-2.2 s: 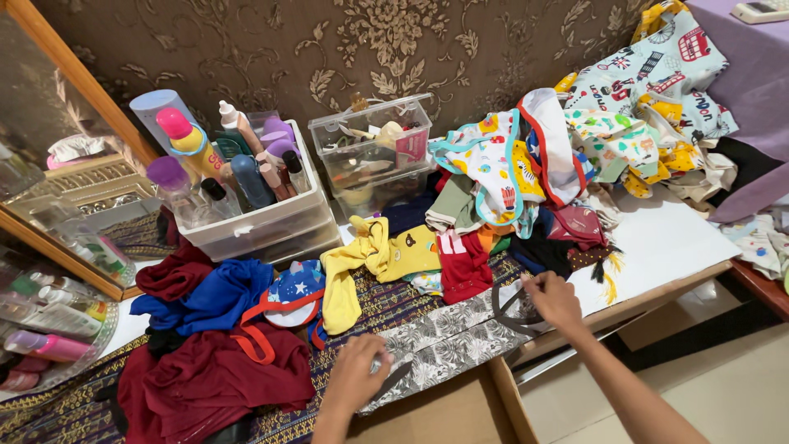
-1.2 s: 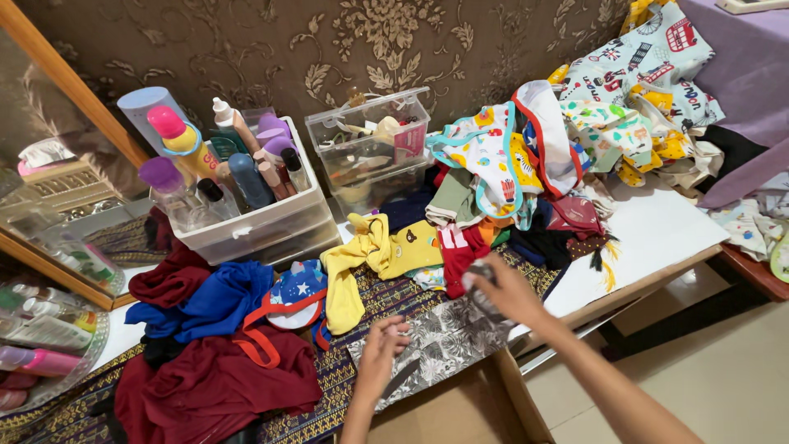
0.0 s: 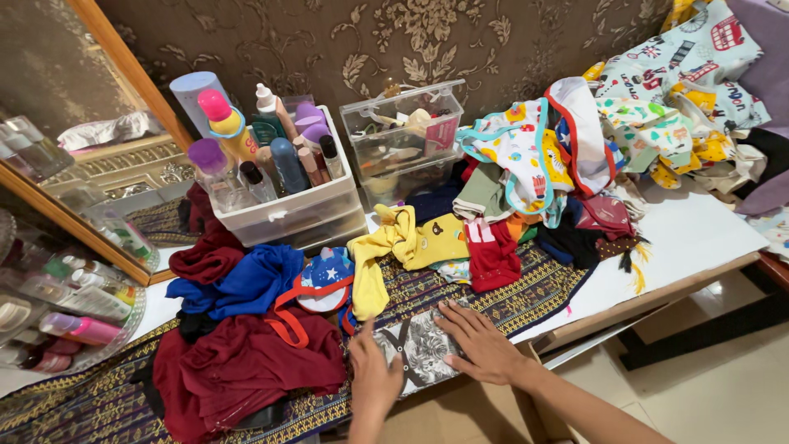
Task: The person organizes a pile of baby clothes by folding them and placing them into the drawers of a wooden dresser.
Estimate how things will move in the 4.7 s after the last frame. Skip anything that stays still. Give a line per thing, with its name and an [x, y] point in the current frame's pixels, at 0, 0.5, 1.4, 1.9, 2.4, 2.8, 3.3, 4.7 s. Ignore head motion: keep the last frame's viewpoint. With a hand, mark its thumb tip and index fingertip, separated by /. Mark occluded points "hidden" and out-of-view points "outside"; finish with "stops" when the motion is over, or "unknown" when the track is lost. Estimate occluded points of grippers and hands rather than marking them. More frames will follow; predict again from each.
gray patterned baby shirt: [423, 349] [436, 344] [459, 321] [476, 317] [515, 327] stops
red baby onesie with eyes print: [492, 255] [492, 255] [492, 255] [492, 255] [484, 266] [511, 292] [485, 318] [479, 334]
left hand: [395, 360]/[367, 318] [455, 381]/[424, 325] [378, 310]/[397, 300] [414, 326]/[381, 311] [480, 293]/[463, 290] [505, 317]/[499, 321] [461, 384]/[449, 389] [376, 385]/[365, 368]
right hand: [444, 358]/[437, 317] [456, 335]/[453, 301] [452, 356]/[444, 342] [494, 309]/[489, 282] [501, 294]/[493, 290] [529, 330]/[516, 328] [508, 278]/[493, 272] [543, 280]/[549, 278]

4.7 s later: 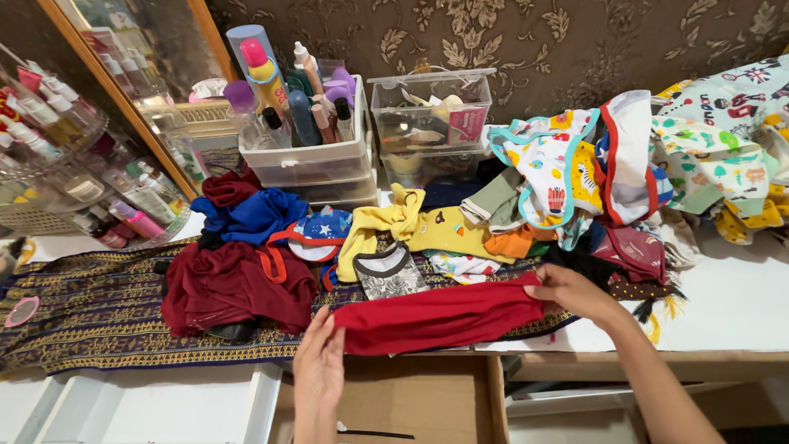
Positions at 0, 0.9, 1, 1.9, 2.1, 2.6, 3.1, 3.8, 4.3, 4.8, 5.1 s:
red baby onesie with eyes print: [438, 316] [439, 304] [441, 302] [443, 303] [444, 301] [440, 303] [435, 305] [440, 297] stops
left hand: [325, 324]/[325, 309] [363, 285]/[349, 274] [368, 287]/[357, 275] [372, 292]/[364, 274] [366, 289]/[363, 275] [359, 340]/[365, 310] [361, 333]/[366, 320] [382, 342]/[371, 306] [394, 312]/[388, 312] [392, 308]/[380, 304] [390, 311]/[375, 287]
right hand: [528, 289]/[539, 290] [520, 276]/[520, 275] [520, 272]/[520, 271] [526, 279]/[513, 264] [531, 268]/[523, 261] [547, 306]/[518, 290] [530, 329]/[533, 322] [527, 294]/[527, 283] [525, 294]/[523, 284] [526, 294]/[522, 282] [523, 295]/[530, 278]

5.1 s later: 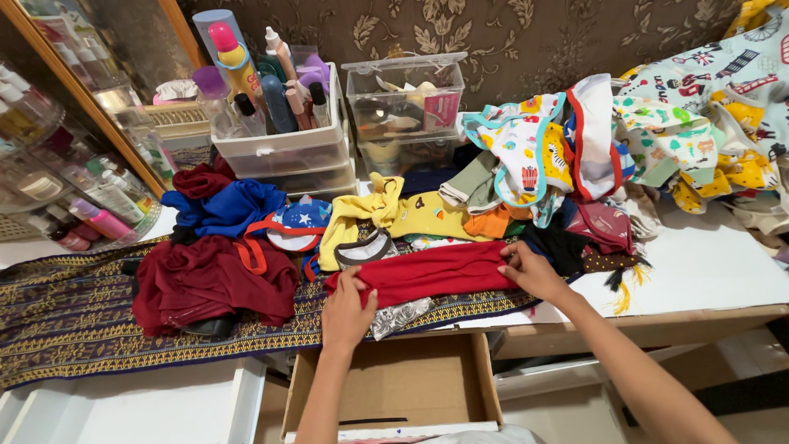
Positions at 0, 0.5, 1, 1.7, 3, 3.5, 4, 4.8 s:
red baby onesie with eyes print: [423, 273] [423, 272] [416, 271] [333, 292] [346, 280] [349, 275] [355, 282] [372, 326]
left hand: [374, 292]/[358, 270] [405, 288]/[393, 259] [433, 302]/[414, 270] [338, 303]/[311, 280] [331, 287]/[327, 285] [329, 285]/[327, 292] [344, 289]/[325, 290] [367, 342]/[370, 330]
right hand: [502, 271]/[508, 255] [481, 266]/[500, 254] [485, 241]/[487, 243] [368, 273]/[362, 264] [387, 287]/[406, 247] [401, 300]/[391, 258] [403, 292]/[402, 259] [424, 325]/[417, 321]

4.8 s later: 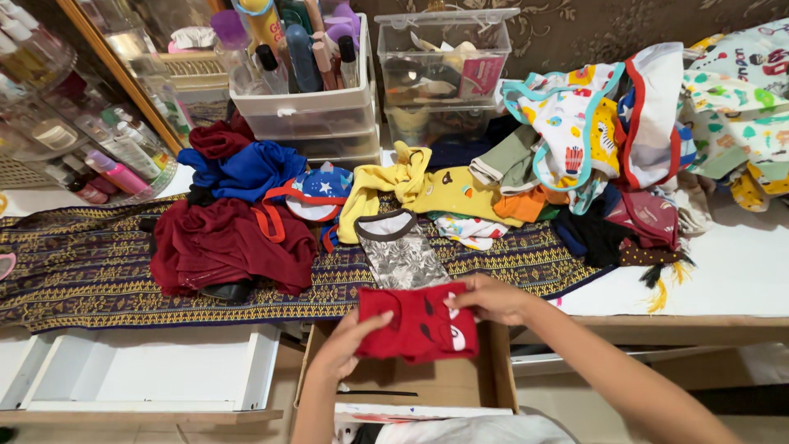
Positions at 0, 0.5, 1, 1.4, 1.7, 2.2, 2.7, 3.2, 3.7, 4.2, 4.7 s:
red baby onesie with eyes print: [417, 323] [408, 361] [384, 367] [360, 336] stops
white printed bib with turquoise trim: [565, 120] [565, 120] [565, 120] [565, 120] [565, 120] [565, 120] [565, 120] [565, 120] [565, 120] [567, 108] [545, 128]
left hand: [387, 316]/[389, 303] [390, 354]/[384, 334] [354, 360]/[337, 334] [423, 318]/[403, 328] [440, 240]/[428, 208] [459, 235]/[445, 195] [459, 219]/[452, 186] [463, 202]/[452, 194] [465, 200]/[453, 195] [471, 207]/[462, 187] [499, 174]/[493, 177]
right hand: [446, 303]/[439, 298] [435, 354]/[425, 345] [414, 361]/[411, 332] [441, 313]/[435, 310] [478, 219]/[471, 188] [472, 224]/[477, 196] [467, 200]/[470, 181] [467, 202]/[472, 178] [471, 205]/[472, 182] [541, 170]/[552, 142] [507, 220]/[503, 210]

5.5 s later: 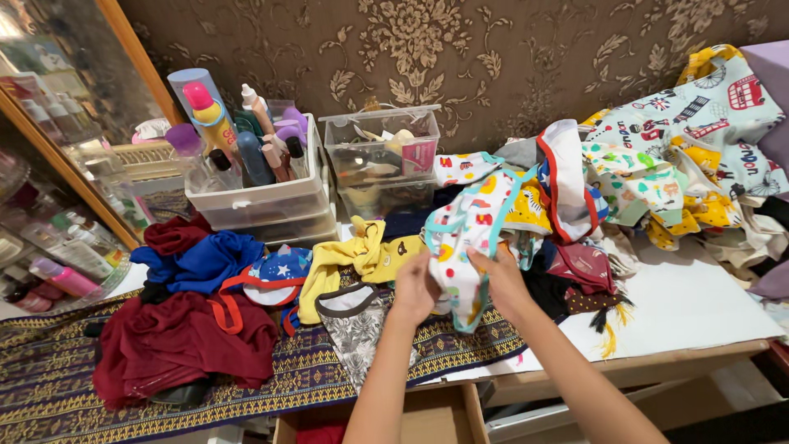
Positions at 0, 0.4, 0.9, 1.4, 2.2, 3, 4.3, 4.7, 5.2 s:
white printed bib with turquoise trim: [466, 247] [457, 276] [440, 272] [429, 266] [370, 274] [366, 325] [398, 310] [395, 311] [391, 309]
left hand: [426, 252]/[447, 244] [407, 250]/[426, 245] [393, 258]/[395, 241] [382, 261]/[369, 239] [311, 286]/[286, 274] [326, 315]/[331, 287] [355, 281]/[357, 285] [388, 370]/[347, 299] [351, 365]/[357, 348]
right hand: [471, 255]/[470, 243] [462, 254]/[459, 238] [462, 249]/[460, 236] [466, 243]/[461, 235] [427, 249]/[436, 234] [405, 266]/[412, 273] [433, 270]/[432, 278] [427, 303]/[425, 300] [427, 291]/[424, 293]

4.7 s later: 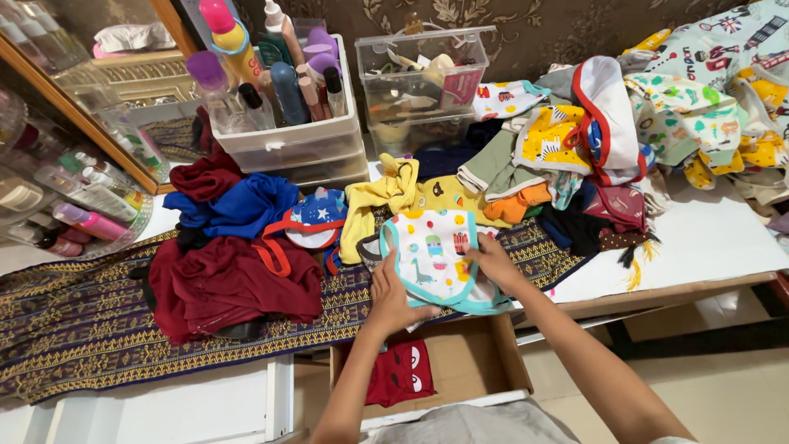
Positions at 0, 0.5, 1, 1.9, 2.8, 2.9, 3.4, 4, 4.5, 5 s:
left hand: [435, 314]/[391, 248] [398, 310]/[403, 295] [388, 257]/[376, 252] [434, 258]/[419, 224] [392, 321]/[390, 308] [394, 328]/[390, 308] [387, 313]/[388, 302] [336, 330]/[330, 320] [362, 293]/[367, 261] [413, 305]/[404, 286]
right hand: [465, 249]/[462, 245] [465, 237]/[460, 239] [464, 225]/[460, 226] [436, 245]/[443, 212] [470, 307]/[450, 288] [473, 309]/[450, 290] [471, 297]/[457, 289] [455, 300]/[452, 286] [382, 299]/[370, 286] [442, 231]/[430, 223]

